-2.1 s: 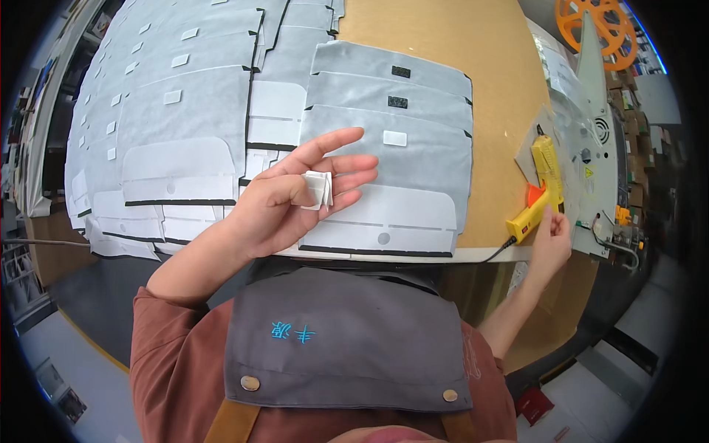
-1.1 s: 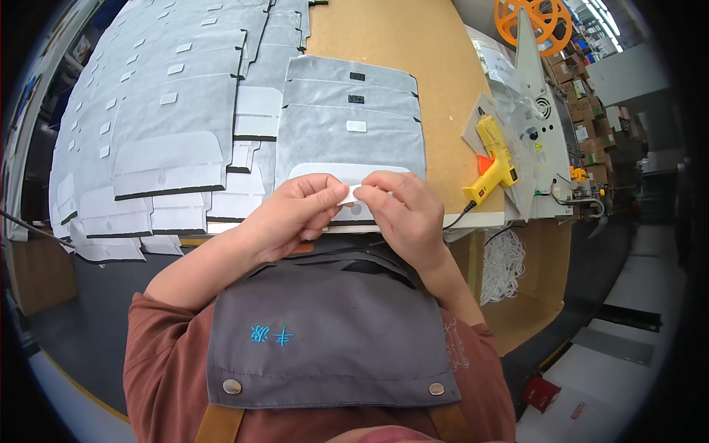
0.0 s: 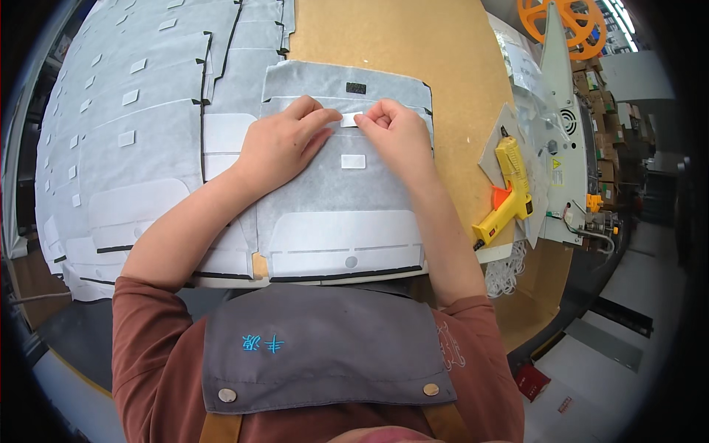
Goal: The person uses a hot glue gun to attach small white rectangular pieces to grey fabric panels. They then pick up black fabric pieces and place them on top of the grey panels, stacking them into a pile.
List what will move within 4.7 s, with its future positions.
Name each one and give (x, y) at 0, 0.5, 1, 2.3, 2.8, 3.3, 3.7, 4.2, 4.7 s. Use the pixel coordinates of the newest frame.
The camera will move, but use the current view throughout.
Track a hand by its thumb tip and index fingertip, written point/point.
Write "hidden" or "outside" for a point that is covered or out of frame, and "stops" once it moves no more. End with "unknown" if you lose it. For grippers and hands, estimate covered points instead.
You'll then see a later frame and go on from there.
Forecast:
yellow hot glue gun: (515, 187) (515, 187) (515, 187) (515, 187) (511, 184) (511, 178) (579, 177) (666, 166) (527, 79)
left hand: (325, 132)/(335, 119) (327, 136)/(349, 122) (324, 136)/(350, 123) (324, 137)/(344, 125) (330, 137)/(346, 117) (360, 216)/(378, 199) (371, 268)/(379, 248) (274, 284)/(293, 273) (290, 201)/(311, 182)
right hand: (357, 120)/(370, 125) (368, 120)/(381, 116) (381, 146)/(364, 124) (379, 146)/(354, 123) (495, 196)/(513, 208) (496, 187)/(496, 182) (565, 188)/(562, 175) (666, 178)/(660, 133) (525, 120)/(500, 83)

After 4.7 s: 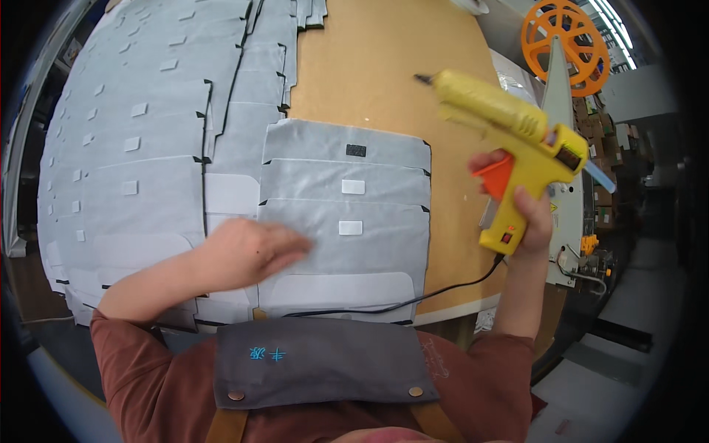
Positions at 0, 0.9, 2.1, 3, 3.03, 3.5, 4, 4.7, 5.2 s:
yellow hot glue gun: (526, 144) (442, 187) (449, 185) (452, 191) (450, 190) (440, 184) (452, 192) (451, 185) (454, 191)
left hand: (289, 259)/(309, 243) (277, 205)/(288, 178) (274, 205)/(289, 176) stops
right hand: (519, 191)/(499, 145) (437, 224)/(430, 187) (443, 219)/(434, 194) (448, 222)/(441, 193) (447, 221)/(439, 194) (438, 215)/(429, 191) (449, 225)/(439, 197) (447, 217)/(438, 193) (450, 223)/(443, 195)

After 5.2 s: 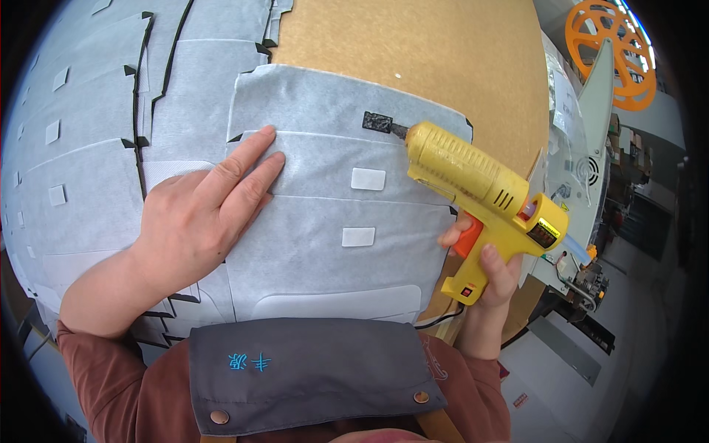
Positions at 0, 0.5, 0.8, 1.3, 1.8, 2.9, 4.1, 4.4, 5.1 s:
yellow hot glue gun: (494, 202) (482, 202) (492, 209) (498, 206) (494, 199) (486, 193) (497, 204) (493, 199) (516, 203)
left hand: (245, 194)/(271, 157) (246, 193)/(272, 156) (247, 193)/(273, 157) (259, 190)/(275, 158) (243, 195)/(272, 158) (246, 195)/(272, 158) (254, 191)/(273, 158) (243, 195)/(272, 157) (247, 196)/(280, 151)
right hand: (487, 249)/(478, 199) (475, 248)/(463, 201) (485, 251)/(475, 203) (484, 252)/(481, 203) (484, 243)/(477, 197) (477, 243)/(468, 197) (483, 250)/(479, 203) (483, 242)/(476, 196) (522, 241)/(490, 210)

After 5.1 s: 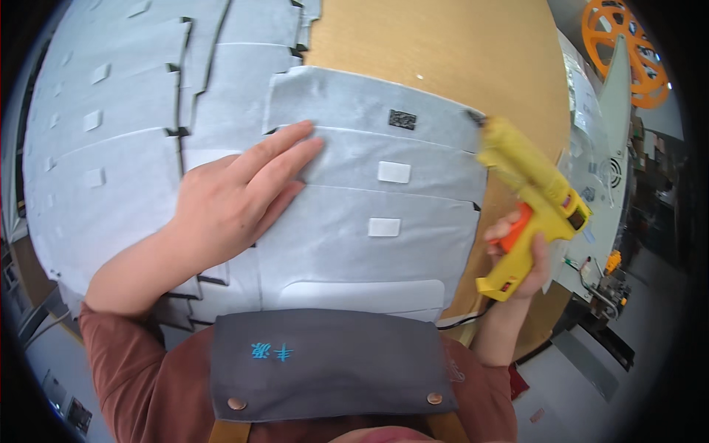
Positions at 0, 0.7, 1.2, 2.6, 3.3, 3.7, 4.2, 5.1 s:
yellow hot glue gun: (538, 199) (541, 226) (540, 237) stops
stack of small white rectangles: hidden (296, 302) (359, 275) hidden hidden hidden hidden hidden
small white rectangular piece: hidden (289, 328) (349, 308) (398, 108) (398, 112) (398, 110) (396, 110) (394, 102)
left hand: (280, 185)/(312, 143) (292, 324)/(334, 224) (356, 289)/(384, 232) (360, 130)/(392, 115) (359, 134)/(393, 119) (353, 131)/(390, 112) (344, 128)/(383, 108) (336, 108)/(359, 75)
right hand: (544, 236)/(513, 206) (535, 246)/(522, 250) (353, 326)/(368, 326) (411, 108)/(425, 111) (429, 148)/(414, 115) (425, 146)/(409, 112) (416, 139)/(402, 105) (516, 258)/(536, 262)

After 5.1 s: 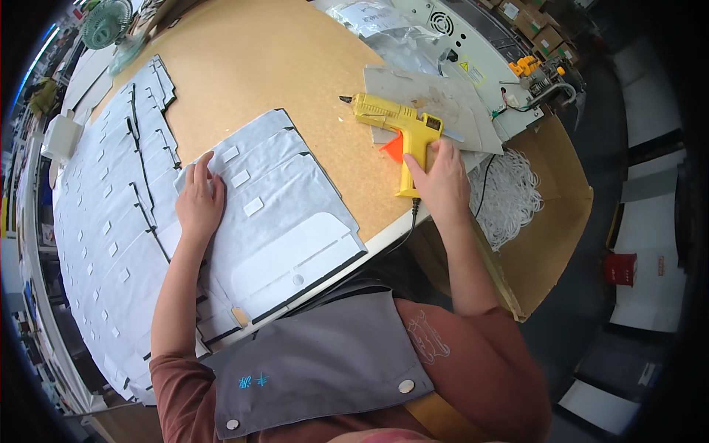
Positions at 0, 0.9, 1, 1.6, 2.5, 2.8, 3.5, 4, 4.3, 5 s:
yellow hot glue gun: (407, 127) (397, 113) stops
grey fabric panel: (263, 214) (263, 214) (263, 214) (263, 214) (266, 212) (261, 211) (242, 39) (228, 43) stops
left hand: (213, 177)/(209, 155) (220, 276)/(220, 270) (219, 279)/(218, 275) (232, 279)/(230, 277) (235, 279)/(232, 278) (235, 281)/(234, 279) (237, 292)/(234, 287) (205, 286)/(212, 273) (192, 262)/(241, 235) (325, 197)/(360, 179)
right hand: (403, 155)/(431, 141) (362, 165)/(382, 132) (337, 180)/(354, 147) (227, 167)/(228, 123) (295, 150)/(315, 140) (294, 162)/(302, 140) (266, 13)/outside (235, 287)/(209, 270) (244, 303)/(222, 282) (392, 95)/(383, 97)

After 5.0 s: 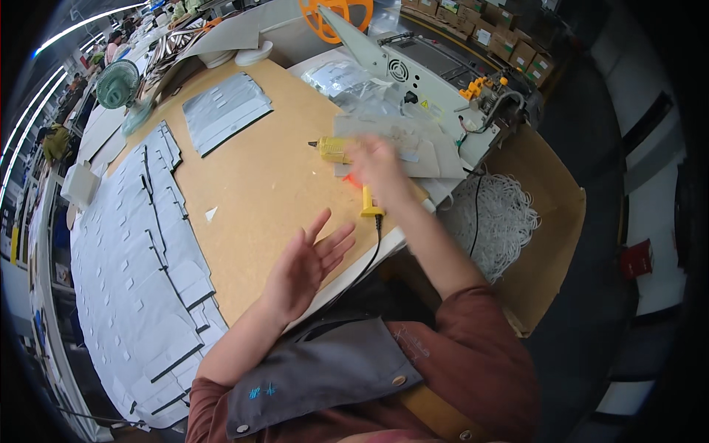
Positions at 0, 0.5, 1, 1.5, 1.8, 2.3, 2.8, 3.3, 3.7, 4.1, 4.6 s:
left hand: (292, 231)/(327, 218) (266, 289)/(268, 282) (270, 283)/(271, 278) (197, 286)/(177, 268) (158, 303)/(136, 293) (140, 261)/(122, 249) (149, 271)/(131, 257) (123, 278)/(120, 274) (125, 280)/(123, 276) (119, 311)/(128, 311) (132, 336)/(125, 330)
right hand: (347, 145)/(343, 148) (381, 94)/(386, 88) (408, 101)/(407, 98) (351, 276)/(340, 260) (301, 266)/(282, 238) (302, 272)/(286, 244) (316, 289)/(307, 259) (177, 248)/(175, 224) (155, 245)/(163, 237) (167, 275)/(178, 269) (174, 292)/(184, 289)

